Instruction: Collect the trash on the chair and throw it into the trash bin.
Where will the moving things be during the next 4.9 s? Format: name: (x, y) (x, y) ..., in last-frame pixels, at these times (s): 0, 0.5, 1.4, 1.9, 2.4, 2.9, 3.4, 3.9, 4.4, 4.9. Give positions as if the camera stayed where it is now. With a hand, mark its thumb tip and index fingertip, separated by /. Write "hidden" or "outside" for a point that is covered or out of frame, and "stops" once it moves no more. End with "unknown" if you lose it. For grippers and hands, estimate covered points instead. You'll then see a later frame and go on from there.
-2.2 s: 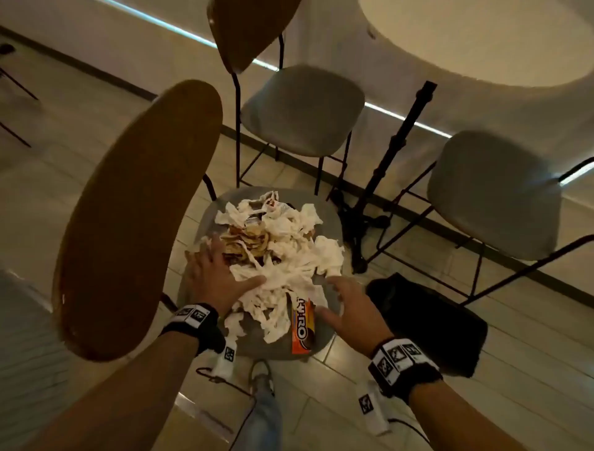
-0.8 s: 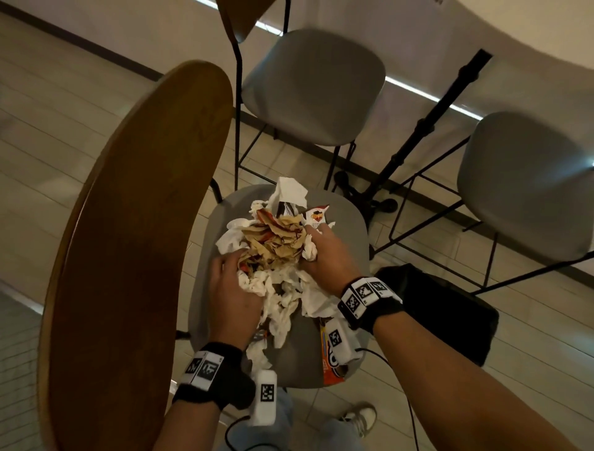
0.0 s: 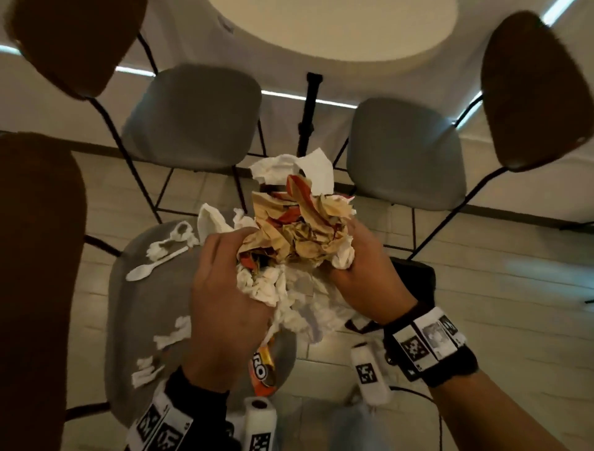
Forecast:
bundle of crumpled tissues and brown paper: (290, 244) (414, 276) (384, 286) stops
flat white tissue piece: (311, 169) (400, 216) (373, 246) (373, 246) (373, 246) (373, 246) (373, 246) (373, 248) (394, 237) (393, 277)
left hand: (275, 274)/(259, 236) (428, 273)/(430, 256) (383, 274)/(359, 270) (403, 317)/(400, 303) (378, 266)/(374, 265) (390, 237)/(387, 239) (387, 231)/(382, 235) (374, 244)/(369, 243) (400, 232)/(402, 231) (398, 283)/(396, 286)
right hand: (306, 256)/(310, 216) (446, 277)/(446, 257) (397, 281)/(409, 271) (400, 288)/(406, 277) (412, 285)/(412, 286) (417, 281)/(414, 281) (422, 288)/(421, 285) (412, 291)/(413, 276) (400, 285)/(398, 288) (417, 296)/(415, 300)

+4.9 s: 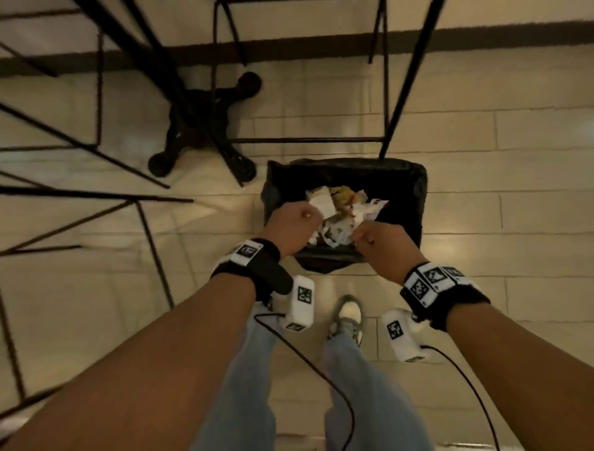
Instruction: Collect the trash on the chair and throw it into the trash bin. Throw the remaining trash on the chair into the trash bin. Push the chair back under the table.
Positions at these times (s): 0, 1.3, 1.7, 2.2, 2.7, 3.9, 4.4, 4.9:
orange snack wrapper: hidden (7, 409) outside outside hidden (360, 223) (345, 189) (345, 189)
flat white tissue piece: (321, 202) (128, 283) (128, 283) (128, 283) (128, 283) hidden hidden hidden
left hand: (318, 217)/(320, 222) outside outside outside outside (340, 232)/(324, 216) (320, 244)/(315, 240) unknown
right hand: (359, 235)/(356, 243) outside outside outside outside (372, 194)/(393, 185) (353, 227)/(350, 236) outside

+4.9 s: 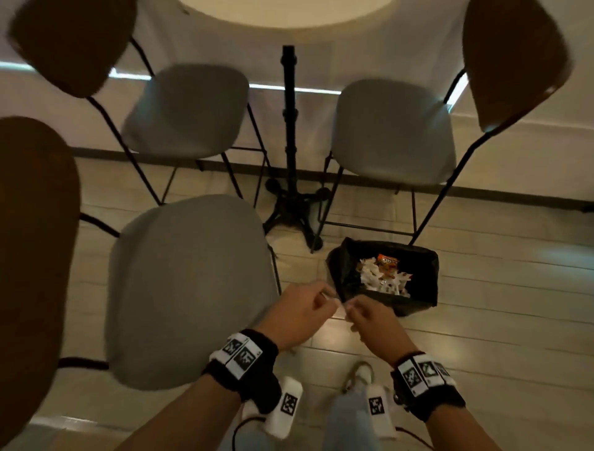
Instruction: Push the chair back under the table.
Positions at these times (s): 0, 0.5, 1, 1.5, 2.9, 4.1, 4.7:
gray chair with wooden backrest: (148, 288) (148, 288) (150, 273) (162, 280) (246, 300) (264, 244) (263, 241)
left hand: (338, 300)/(338, 297) (107, 268)/(125, 252) outside outside (84, 438)/(66, 403) (181, 289)/(160, 275) (160, 277)/(170, 270)
right hand: (348, 307)/(346, 314) (136, 346)/(143, 347) outside outside (186, 449)/(221, 419) (219, 285)/(259, 287) (249, 294)/(255, 288)

